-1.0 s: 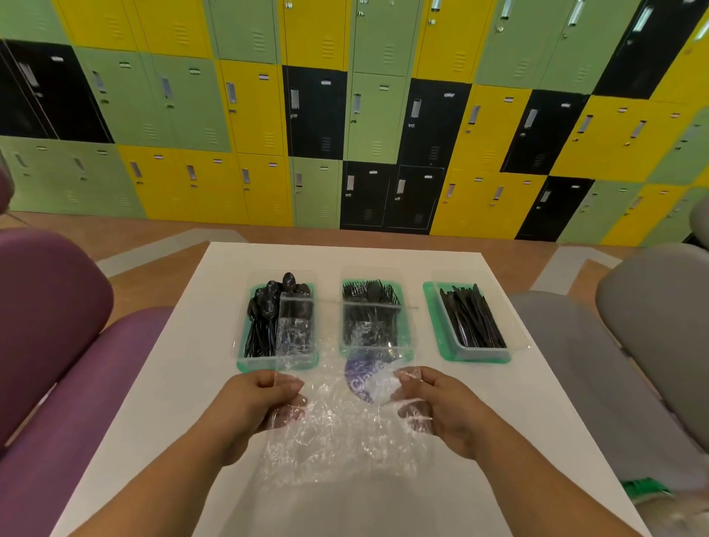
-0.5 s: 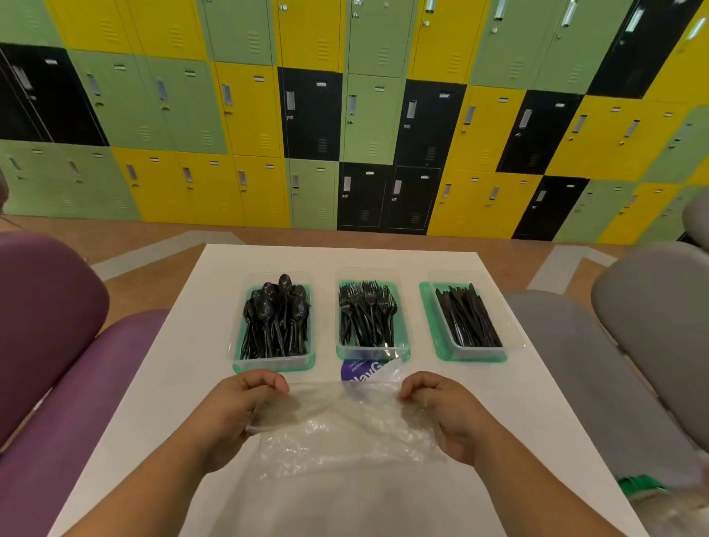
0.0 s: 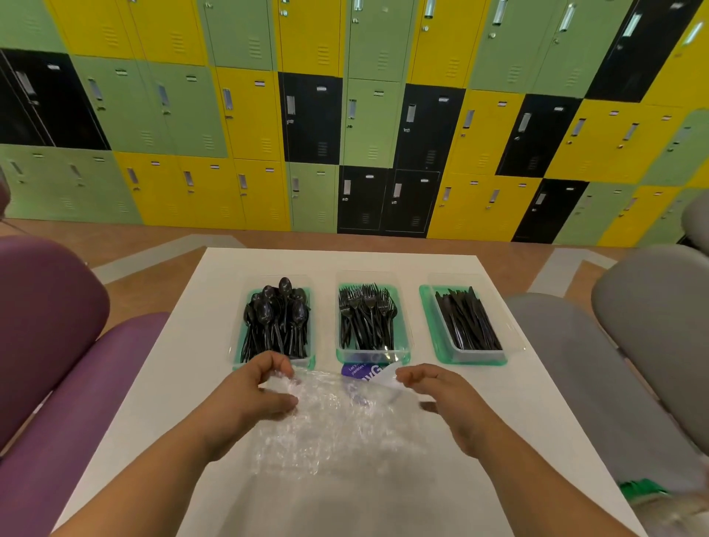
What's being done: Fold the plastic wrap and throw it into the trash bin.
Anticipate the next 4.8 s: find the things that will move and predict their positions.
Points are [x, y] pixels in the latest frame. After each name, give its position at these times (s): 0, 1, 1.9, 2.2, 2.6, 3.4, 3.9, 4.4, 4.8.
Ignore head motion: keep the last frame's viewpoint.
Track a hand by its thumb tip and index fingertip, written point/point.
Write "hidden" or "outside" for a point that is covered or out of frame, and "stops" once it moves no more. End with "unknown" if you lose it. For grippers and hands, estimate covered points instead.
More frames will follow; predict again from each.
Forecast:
clear plastic wrap: [338, 421] [346, 393] [348, 390] [348, 388] [352, 390] [355, 401] [360, 411] [445, 427] [618, 477]
left hand: [295, 407]/[293, 383] [311, 385]/[319, 380] [334, 368]/[318, 355] [337, 392]/[336, 382] [335, 393]/[342, 380] [323, 392]/[343, 382] [356, 420]/[348, 404] [432, 428]/[423, 427] [498, 437]/[496, 434]
right hand: [413, 385]/[395, 383] [385, 385]/[375, 376] [366, 381]/[367, 382] [368, 382]/[371, 382] [376, 398]/[369, 383] [380, 404]/[379, 397] [385, 384]/[377, 384] [468, 435]/[468, 435] [642, 499]/[636, 485]

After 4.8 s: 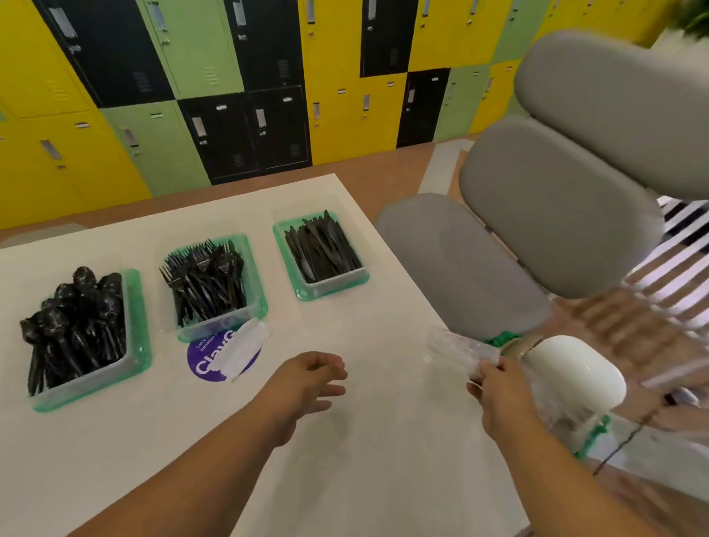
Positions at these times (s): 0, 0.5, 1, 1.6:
clear plastic wrap: [465, 352] [501, 375] [530, 393] [522, 385]
left hand: [343, 366]/[345, 362] [384, 347]/[385, 347] [372, 355]/[376, 352] [364, 348]/[367, 347]

